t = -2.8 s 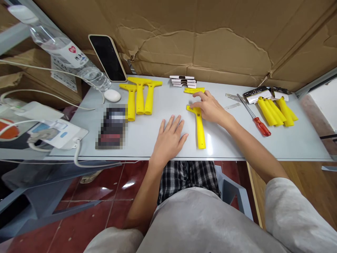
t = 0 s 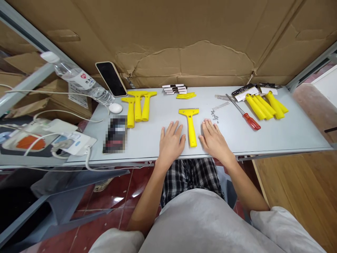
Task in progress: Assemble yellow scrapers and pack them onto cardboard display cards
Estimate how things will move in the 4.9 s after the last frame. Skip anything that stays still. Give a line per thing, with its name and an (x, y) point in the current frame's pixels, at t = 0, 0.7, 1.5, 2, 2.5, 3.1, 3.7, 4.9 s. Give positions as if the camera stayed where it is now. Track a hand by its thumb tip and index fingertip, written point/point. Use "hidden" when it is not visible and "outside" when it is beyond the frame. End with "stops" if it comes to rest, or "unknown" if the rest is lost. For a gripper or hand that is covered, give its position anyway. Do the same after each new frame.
yellow scraper: (191, 125) (190, 125) (189, 118) (189, 117) (186, 122) (183, 126) (185, 124) (185, 124)
small metal screw: hidden hidden hidden hidden hidden (213, 110) (199, 108) (197, 110)
left hand: (183, 134)/(183, 126) (192, 120)/(188, 118) (190, 120)/(186, 113) (188, 122)/(186, 114) (186, 123)/(188, 112) (189, 123)/(191, 115) (193, 124)/(190, 121) (192, 123)/(191, 118)
right hand: (200, 135)/(201, 123) (204, 130)/(201, 123) (203, 133)/(201, 125) (204, 133)/(201, 125) (219, 115)/(215, 115) (215, 112)/(214, 113) (200, 108)/(197, 110) (196, 109)/(196, 110)

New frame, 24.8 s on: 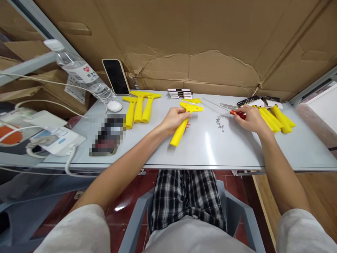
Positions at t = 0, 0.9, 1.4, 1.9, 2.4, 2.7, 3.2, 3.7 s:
yellow scraper: (184, 122) (192, 127) stops
red-handled screwdriver: (230, 111) (223, 117) stops
left hand: (196, 117)/(190, 115) (199, 117)/(191, 121) (178, 136)/(179, 126) (178, 138)/(178, 126) (178, 138)/(178, 126) (178, 138)/(179, 126) stops
right hand: (236, 115)/(234, 113) (202, 130)/(200, 120) (203, 136)/(205, 124) (202, 138)/(204, 125) unknown

